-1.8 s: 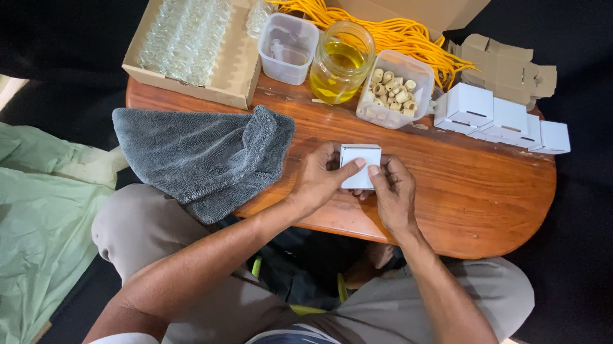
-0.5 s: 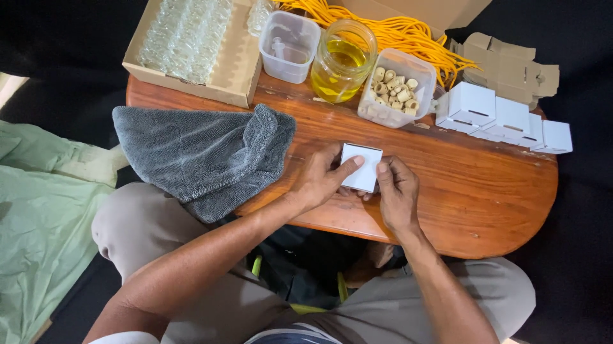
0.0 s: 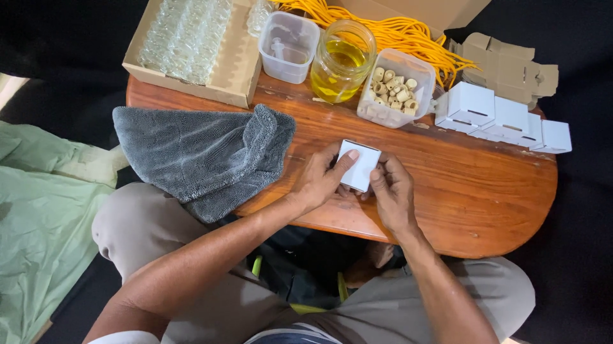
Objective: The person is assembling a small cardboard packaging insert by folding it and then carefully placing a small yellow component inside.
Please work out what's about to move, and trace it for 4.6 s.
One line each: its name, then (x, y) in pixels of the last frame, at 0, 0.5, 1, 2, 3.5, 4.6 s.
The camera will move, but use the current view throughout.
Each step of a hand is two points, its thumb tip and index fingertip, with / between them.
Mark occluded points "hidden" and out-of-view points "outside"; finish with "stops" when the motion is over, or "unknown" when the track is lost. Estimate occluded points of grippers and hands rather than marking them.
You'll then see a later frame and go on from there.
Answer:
left hand: (358, 151)/(354, 165) (359, 156)/(356, 172) (356, 154)/(356, 172) (348, 146)/(351, 171) (363, 155)/(357, 178) (366, 180)/(356, 179)
right hand: (378, 166)/(368, 164) (388, 164)/(370, 170) (394, 166)/(373, 175) (386, 168)/(373, 149) (359, 175)/(371, 153) (376, 163)/(368, 150)

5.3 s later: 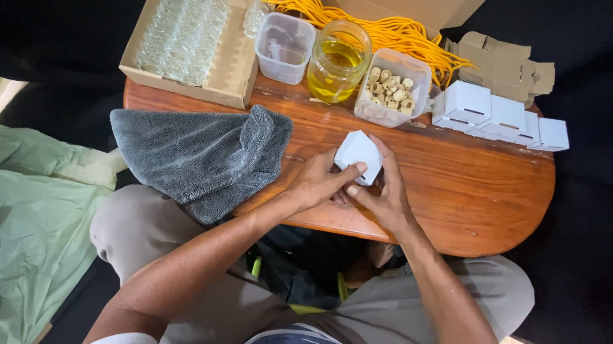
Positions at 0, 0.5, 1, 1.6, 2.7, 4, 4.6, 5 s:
small white cardboard box: (359, 158) (359, 160) (360, 157) (364, 155) (363, 163) (358, 161) (380, 161) (599, 116)
left hand: (363, 168)/(353, 170) (361, 164)/(354, 159) (353, 154)/(353, 138) (337, 144)/(346, 139) (357, 165)/(353, 148) (356, 156)/(348, 147) (347, 156)/(355, 154) (355, 166)/(359, 166)
right hand: (350, 184)/(371, 137) (351, 179)/(371, 143) (370, 164)/(374, 145) (374, 165)/(381, 143) (374, 166)/(381, 139) (363, 176)/(382, 139) (393, 167)/(400, 145) (600, 129)/outside

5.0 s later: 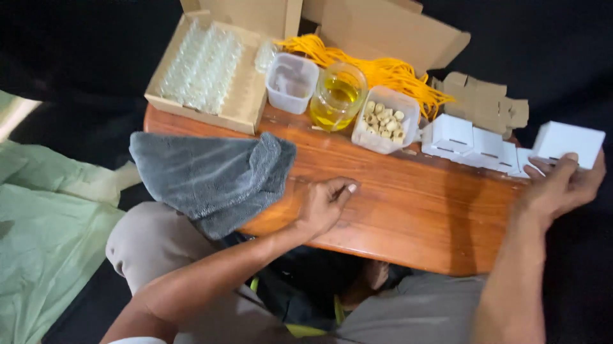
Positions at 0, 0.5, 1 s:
small white cardboard box: (567, 146) (525, 150) (515, 145)
right hand: (568, 157)/(591, 144) (530, 154)/(534, 145) (522, 149)/(523, 147)

